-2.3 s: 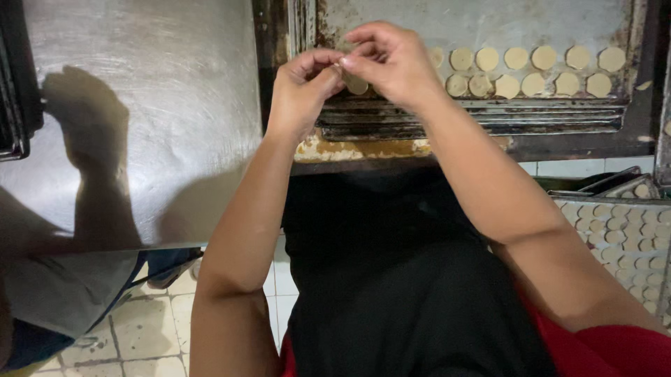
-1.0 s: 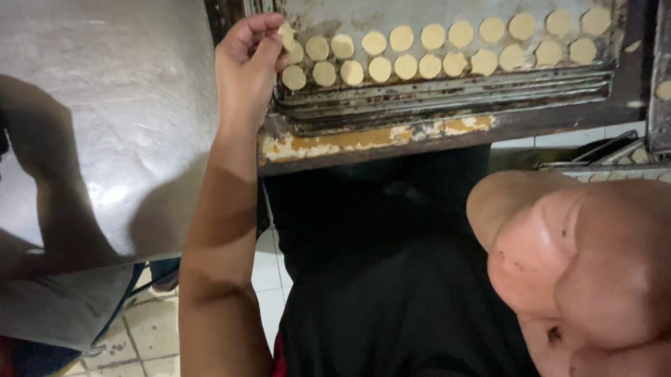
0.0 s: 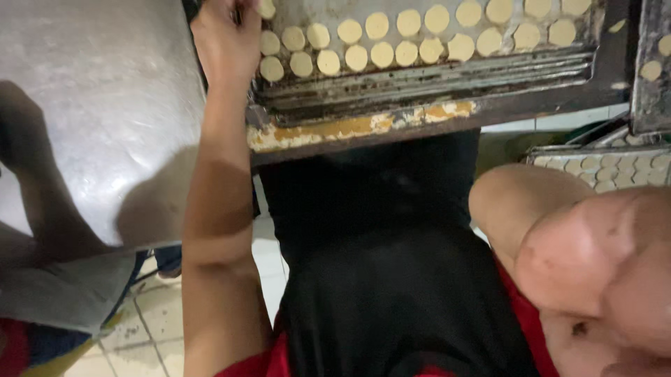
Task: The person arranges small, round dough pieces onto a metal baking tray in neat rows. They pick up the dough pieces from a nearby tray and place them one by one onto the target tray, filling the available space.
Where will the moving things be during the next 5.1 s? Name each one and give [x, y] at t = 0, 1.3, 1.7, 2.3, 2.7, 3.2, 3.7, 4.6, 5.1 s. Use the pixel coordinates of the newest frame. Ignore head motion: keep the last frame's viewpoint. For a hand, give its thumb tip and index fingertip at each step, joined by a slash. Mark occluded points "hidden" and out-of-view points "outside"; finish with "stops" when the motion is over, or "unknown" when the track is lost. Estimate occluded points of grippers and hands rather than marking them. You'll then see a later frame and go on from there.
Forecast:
round dough piece with pointed edge: [266, 8] [293, 18] stops
stack of dough slices: hidden hidden hidden [289, 44] [288, 40] [295, 33] [338, 24] [407, 12] outside
left hand: [253, 0]/[246, 2] [272, 74]/[270, 54] [309, 60]/[309, 36] [297, 50]/[292, 31] [295, 47]/[291, 28] [301, 38]/[298, 21] [344, 27]/[339, 8] [406, 6]/outside outside

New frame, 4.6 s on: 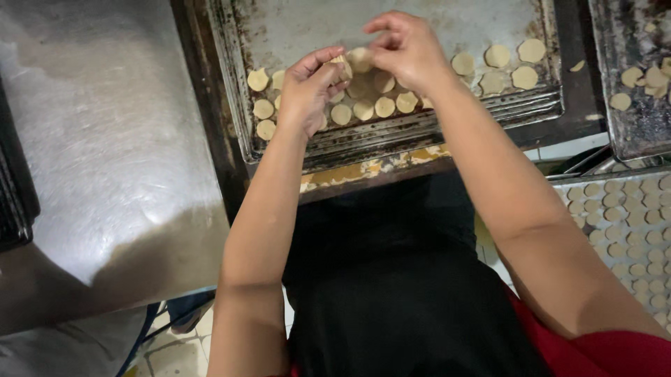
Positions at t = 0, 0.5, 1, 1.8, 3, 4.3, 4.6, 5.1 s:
stack of dough slices: [341, 68] [374, 46] [383, 43] [388, 29] outside [384, 9] hidden hidden
left hand: [339, 64]/[343, 51] [371, 53]/[378, 35] [383, 48]/[383, 30] [383, 23]/[390, 11] outside [370, 21]/[373, 10] [337, 33]/[343, 18] [339, 29]/[341, 15]
right hand: [366, 57]/[366, 31] [392, 47]/[395, 21] [404, 38]/[406, 17] [422, 17]/outside outside outside outside [647, 10]/outside

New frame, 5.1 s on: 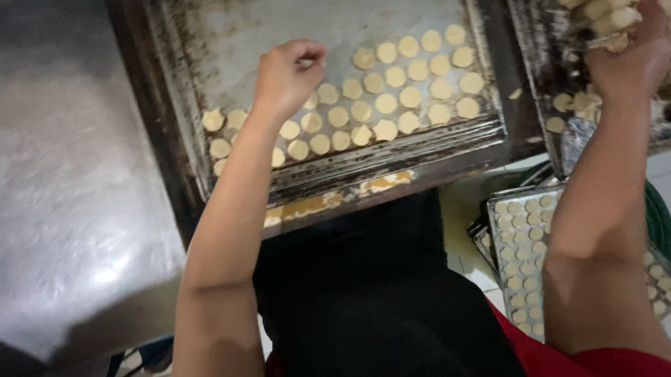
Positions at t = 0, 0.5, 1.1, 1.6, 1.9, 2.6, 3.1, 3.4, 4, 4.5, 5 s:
stack of dough slices: [610, 42] [324, 56] [316, 58] [295, 53] [270, 68] [219, 86] [189, 92] [183, 94] [210, 83] [217, 69] [245, 60]
left hand: [322, 63]/[324, 49] [325, 49]/[329, 36] [321, 57]/[321, 42] [289, 57]/[293, 44] [266, 67]/[267, 53] [218, 89]/[216, 75] [188, 97]/[187, 82] [181, 101]/[178, 83] [207, 81]/[205, 72] [208, 72]/[210, 61] [237, 57]/[239, 49]
right hand: [589, 43]/[630, 7] [353, 48]/[355, 11] [354, 47]/[351, 16] [316, 53]/[316, 24] [292, 60]/[291, 33] [245, 77]/[237, 53] [212, 85]/[200, 59] [241, 78]/[228, 50] [219, 71]/[209, 48] [231, 60]/[227, 38] [281, 39]/[276, 19]

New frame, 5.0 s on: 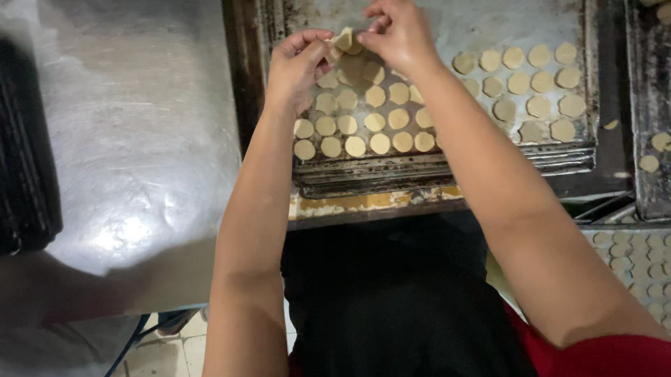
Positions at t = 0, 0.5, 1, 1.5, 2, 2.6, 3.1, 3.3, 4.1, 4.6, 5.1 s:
stack of dough slices: [331, 48] [329, 54] [341, 62] [344, 64] [350, 64] [371, 51] [393, 40] [399, 42] [431, 33] [458, 13] hidden
left hand: [325, 44]/[327, 38] [324, 42]/[326, 38] [341, 48]/[343, 46] [345, 46]/[348, 51] [350, 45]/[353, 52] [368, 40]/[374, 36] [384, 37]/[391, 27] [394, 34]/[399, 26] [428, 24]/[435, 17] [448, 11]/outside [417, 15]/[422, 5]
right hand: [365, 34]/[364, 15] [374, 43]/[353, 21] [383, 47]/[362, 21] [376, 38]/[381, 35] [372, 38]/[373, 11] [410, 26]/[413, 20] [408, 32]/[409, 12] [424, 32]/[432, 8] [459, 26]/[465, 8] [479, 15]/outside [617, 6]/outside

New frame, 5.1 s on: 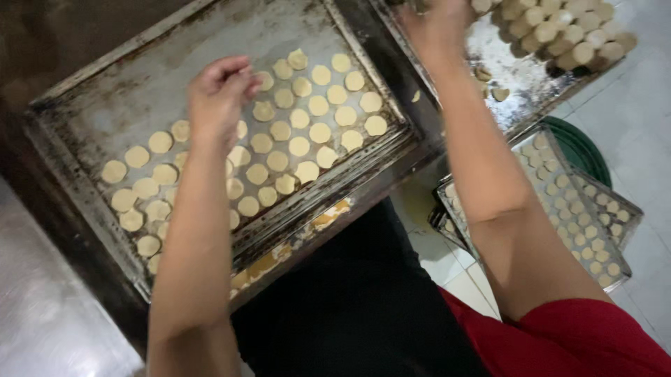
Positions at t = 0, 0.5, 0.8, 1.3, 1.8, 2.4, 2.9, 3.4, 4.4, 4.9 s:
stack of dough slices: hidden [424, 25] [273, 53] [296, 51] [292, 54] [268, 54] [246, 56] [224, 76] [238, 79] [210, 74]
left hand: [246, 70]/[248, 60] [297, 74]/[297, 62] [280, 58]/[278, 44] [287, 51]/[290, 38] [287, 50]/[292, 38] [261, 47]/[265, 34] [250, 62]/[244, 43] [218, 70]/[221, 62] [225, 70]/[233, 70] [207, 81]/[205, 69]
right hand: [400, 14]/outside [418, 35]/outside [308, 62]/[295, 5] [303, 43]/[298, 5] [301, 45]/[297, 18] [291, 39]/[286, 15] [270, 48]/[262, 24] [266, 48]/[257, 33] [253, 57]/[239, 34] [222, 66]/[216, 50]

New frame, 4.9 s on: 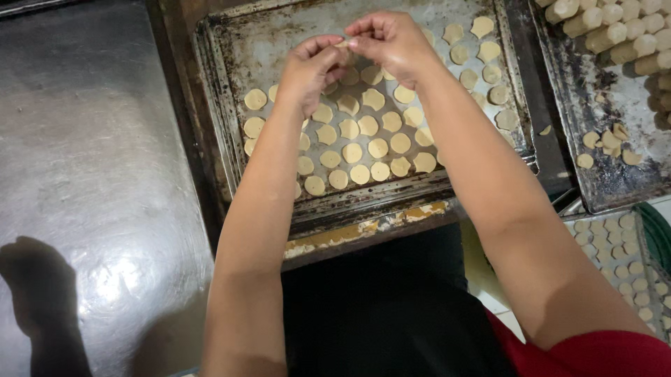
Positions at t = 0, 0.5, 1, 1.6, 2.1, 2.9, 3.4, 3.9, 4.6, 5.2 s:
stack of dough slices: [343, 47] [321, 59] [289, 68] [263, 73] [242, 73] [244, 54] [263, 45] hidden hidden hidden
left hand: [339, 52]/[340, 42] [316, 55]/[318, 49] [282, 62]/[285, 54] [254, 70]/[255, 61] [235, 67]/[237, 59] [237, 49]/[240, 43] [255, 43]/[258, 34] [275, 45]/[273, 34] [269, 51]/[266, 40] [289, 75]/[293, 58]
right hand: [357, 42]/[357, 26] [336, 52]/[340, 33] [318, 54]/[315, 35] [271, 63]/[267, 47] [256, 65]/[251, 46] [254, 46]/[254, 25] [275, 44]/[275, 17] [298, 41]/[290, 13] [311, 42]/[279, 19] [309, 38]/[307, 19]

